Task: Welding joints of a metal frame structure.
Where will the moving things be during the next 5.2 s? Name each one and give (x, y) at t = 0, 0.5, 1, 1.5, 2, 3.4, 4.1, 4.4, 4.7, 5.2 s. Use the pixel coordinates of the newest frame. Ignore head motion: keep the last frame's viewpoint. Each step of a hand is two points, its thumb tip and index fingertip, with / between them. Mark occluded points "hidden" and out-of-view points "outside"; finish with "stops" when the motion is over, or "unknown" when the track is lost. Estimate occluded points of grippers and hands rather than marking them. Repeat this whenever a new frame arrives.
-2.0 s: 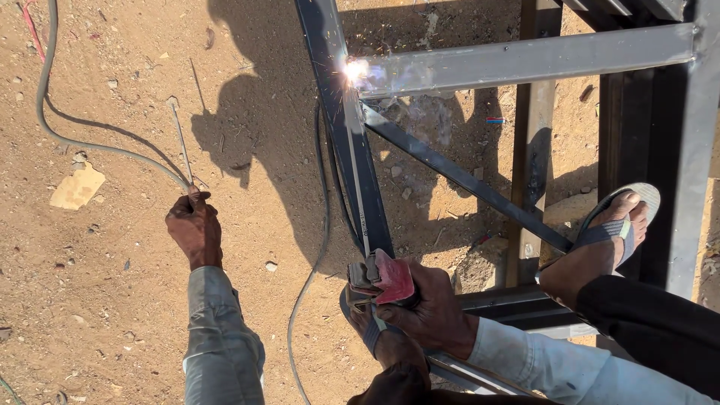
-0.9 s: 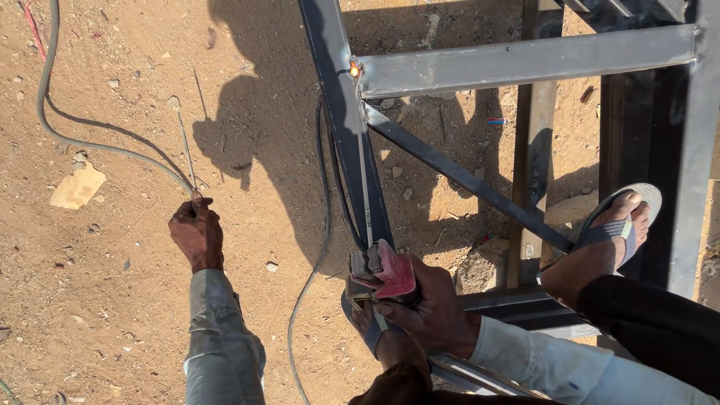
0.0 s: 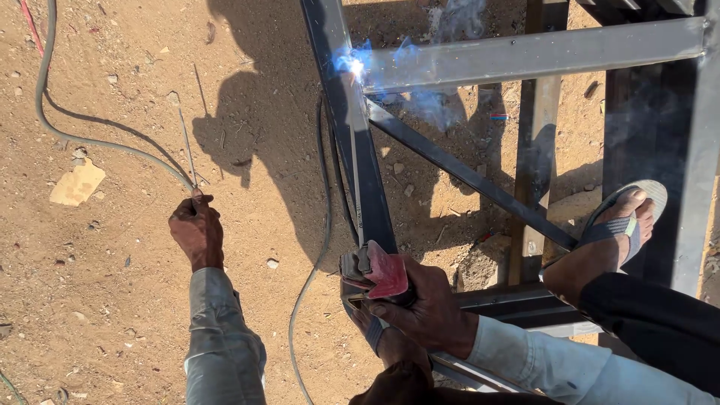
red and black electrode holder with welding rod: (380, 276) (377, 276) (380, 269) (377, 272) (372, 277) (374, 275) (372, 260) (373, 258) (373, 256) (371, 271)
bunch of spare welding rods: (188, 152) (188, 152) (191, 156) (193, 154) (194, 160) (196, 161) (197, 160) (196, 160) (198, 160) (201, 165)
right hand: (373, 311)/(379, 266) (373, 315)/(378, 270) (373, 307)/(378, 260) (369, 308)/(375, 262) (367, 312)/(374, 268) (367, 312)/(372, 267) (365, 300)/(370, 252) (365, 297)/(369, 249) (363, 296)/(369, 249) (364, 305)/(370, 261)

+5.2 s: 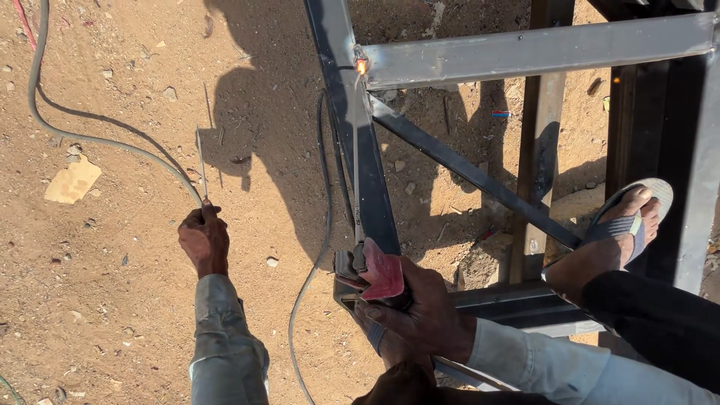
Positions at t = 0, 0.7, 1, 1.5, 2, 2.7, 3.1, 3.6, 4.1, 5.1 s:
red and black electrode holder with welding rod: (376, 276) (373, 259) (375, 271) (374, 258) (373, 258) (369, 272) (371, 259) (370, 256) stops
right hand: (369, 311)/(374, 265) (366, 303)/(372, 256) (369, 312)/(373, 262) (368, 300)/(373, 253) (366, 299)/(370, 255) (363, 310)/(369, 266) (366, 301)/(369, 254) stops

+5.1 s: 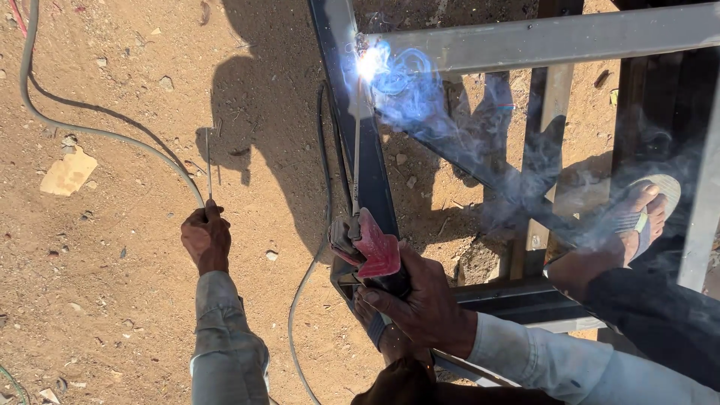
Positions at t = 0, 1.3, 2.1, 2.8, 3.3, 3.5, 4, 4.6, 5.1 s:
right hand: (365, 297)/(372, 253) (366, 288)/(371, 250) (371, 287)/(375, 241) (366, 285)/(370, 247) (366, 284)/(369, 249) (366, 296)/(370, 253) (368, 282)/(371, 235) (365, 297)/(370, 257) (370, 284)/(373, 242)

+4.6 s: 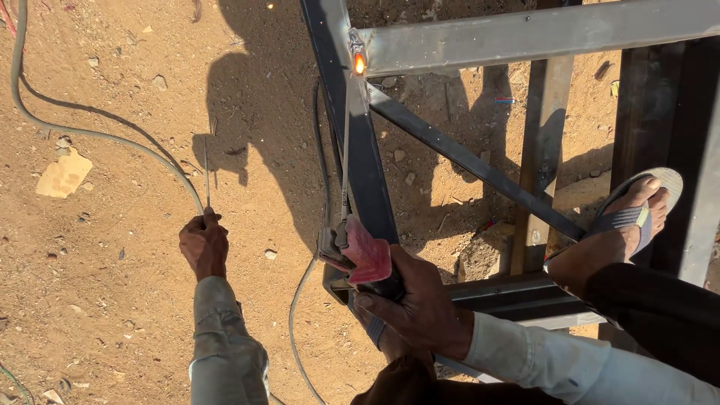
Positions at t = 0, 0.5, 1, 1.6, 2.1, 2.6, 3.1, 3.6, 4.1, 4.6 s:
red and black electrode holder with welding rod: (363, 255) (370, 240) (369, 240) (377, 238) (376, 234) (376, 236) (377, 233) (433, 230) outside (683, 45)
left hand: (208, 209)/(218, 218) (208, 209)/(217, 218) (206, 210)/(217, 219) (206, 211)/(217, 221) (207, 213)/(217, 222) (207, 213)/(218, 220) (208, 213)/(218, 221) (194, 213)/(206, 222) (109, 19)/(120, 28) (56, 143)/(80, 143)
right hand: (361, 300)/(365, 259) (365, 287)/(368, 245) (364, 290)/(368, 246) (369, 283)/(372, 232) (369, 280)/(372, 231) (370, 283)/(371, 233) (368, 280)/(372, 229) (427, 276)/(397, 272) outside/(687, 97) (660, 81)/(652, 45)

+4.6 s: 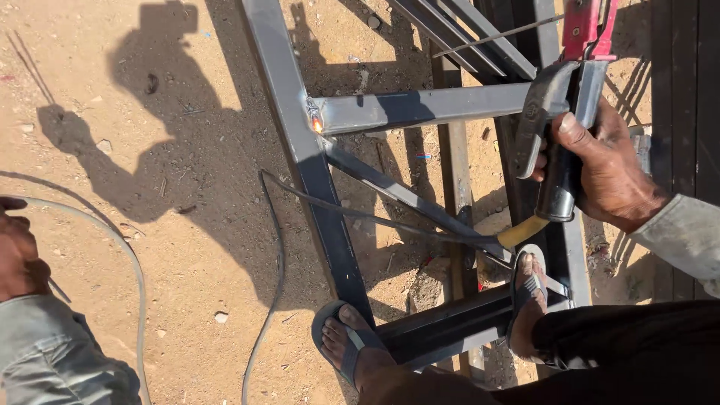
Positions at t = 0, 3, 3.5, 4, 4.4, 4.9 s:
red and black electrode holder with welding rod: (571, 101) hidden hidden (656, 142) (624, 152) (615, 158)
left hand: outside/(25, 214) (164, 345)/(204, 317) (196, 313)/(186, 298) (253, 201)/(223, 207) (254, 307)/(234, 306) (249, 312)/(228, 303)

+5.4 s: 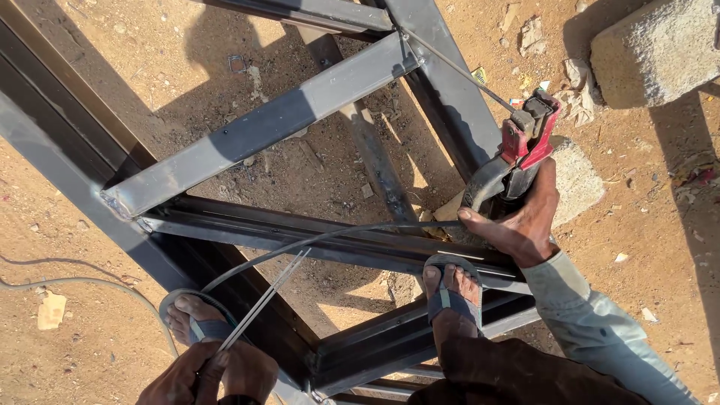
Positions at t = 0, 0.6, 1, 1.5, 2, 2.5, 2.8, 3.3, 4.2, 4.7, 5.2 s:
bunch of spare welding rods: (261, 304) (264, 298) (266, 301) (270, 299) (270, 297) (270, 296) (271, 295) (272, 295) stops
right hand: (463, 214)/(508, 159) (463, 209)/(509, 153) (464, 209)/(510, 150) (473, 206)/(519, 143) (473, 204)/(521, 144) (471, 205)/(521, 140) (473, 204)/(519, 139) (470, 203)/(518, 140) (470, 200)/(516, 140) (469, 200)/(515, 144) (468, 200)/(512, 147)

